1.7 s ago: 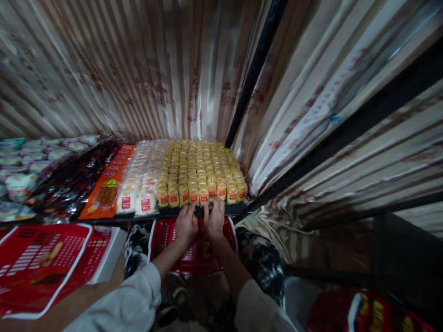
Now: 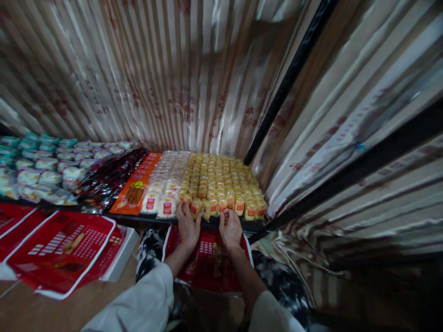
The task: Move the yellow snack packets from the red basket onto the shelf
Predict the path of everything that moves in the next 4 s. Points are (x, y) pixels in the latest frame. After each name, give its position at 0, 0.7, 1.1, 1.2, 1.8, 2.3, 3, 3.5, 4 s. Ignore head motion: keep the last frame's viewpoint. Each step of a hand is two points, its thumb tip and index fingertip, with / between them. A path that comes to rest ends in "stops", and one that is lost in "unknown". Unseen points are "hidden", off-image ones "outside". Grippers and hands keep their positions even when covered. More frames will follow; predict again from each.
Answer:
yellow snack packet: (213, 207) (213, 207) (213, 207) hidden hidden hidden hidden hidden (200, 202)
left hand: (197, 213)/(189, 201) (190, 216)/(189, 205) (186, 217)/(187, 203) (185, 216)/(187, 203) (188, 206)/(186, 197) (183, 204)/(182, 192) stops
right hand: (223, 213)/(222, 215) (223, 217)/(221, 214) (203, 206)/(205, 199) (198, 203)/(201, 196) (199, 202)/(200, 200) (200, 201)/(200, 200) (197, 199)/(197, 198) (194, 203)/(193, 200) (198, 222)/(192, 209)

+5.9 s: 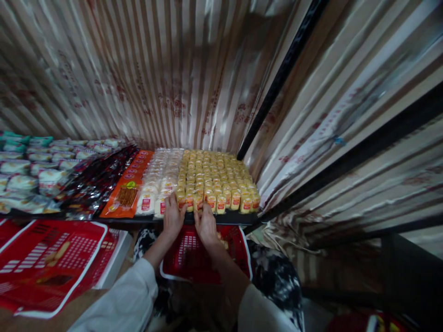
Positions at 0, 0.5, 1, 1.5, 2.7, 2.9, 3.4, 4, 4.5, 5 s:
left hand: (184, 204)/(176, 191) (185, 201)/(175, 190) (184, 201)/(175, 189) (184, 201)/(175, 189) (186, 201)/(177, 189) (186, 201)/(178, 189) (185, 203)/(177, 192) (206, 219)/(210, 208) (213, 220)/(215, 206) (210, 222)/(211, 204)
right hand: (198, 211)/(198, 207) (199, 206)/(202, 201) (199, 210)/(199, 202) (200, 214)/(196, 203) (198, 214)/(198, 199) (198, 215)/(198, 198) (207, 221)/(204, 206) (228, 220)/(224, 208) (228, 217)/(223, 204) (226, 213)/(221, 201)

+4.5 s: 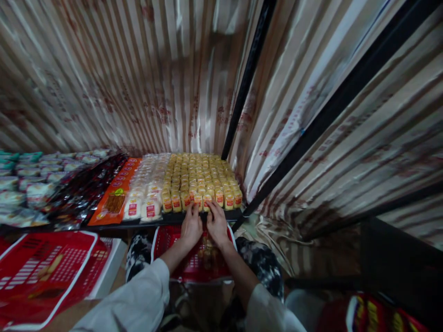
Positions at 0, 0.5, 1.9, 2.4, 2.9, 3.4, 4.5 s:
left hand: (198, 219)/(199, 204) (194, 221)/(195, 204) (192, 217)/(194, 202) stops
right hand: (211, 214)/(206, 202) (209, 211)/(205, 199) (202, 213)/(199, 200) (201, 209)/(200, 200) (200, 209)/(199, 200) (198, 207)/(200, 201) (197, 203)/(200, 200)

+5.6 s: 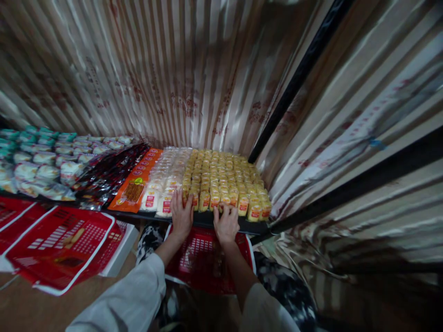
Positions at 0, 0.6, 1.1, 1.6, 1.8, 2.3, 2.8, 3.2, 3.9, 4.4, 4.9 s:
left hand: (191, 205)/(193, 195) (191, 206)/(186, 191) (192, 207)/(190, 191) (200, 202)/(191, 186) (198, 200)/(192, 186) (192, 208)/(185, 194) (196, 203)/(188, 189) (197, 202)/(190, 188) (196, 203)/(190, 189) (200, 215)/(205, 202) (202, 222)/(209, 206)

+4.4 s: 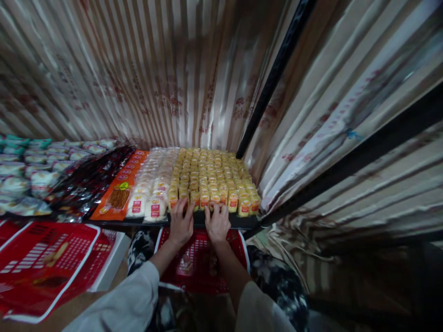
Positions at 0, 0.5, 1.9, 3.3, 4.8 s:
left hand: (190, 216)/(195, 202) (193, 222)/(199, 205) (196, 223)/(200, 211) (195, 225)/(201, 215) unknown
right hand: (208, 207)/(211, 204) (208, 207)/(210, 204) (209, 209)/(211, 204) (214, 214)/(211, 207) unknown

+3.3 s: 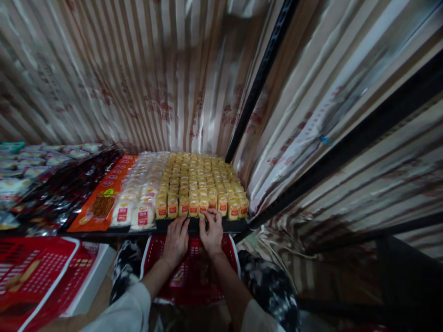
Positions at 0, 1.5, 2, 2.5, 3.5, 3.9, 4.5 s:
yellow snack packet: hidden hidden hidden hidden (214, 250) (206, 259) (216, 232)

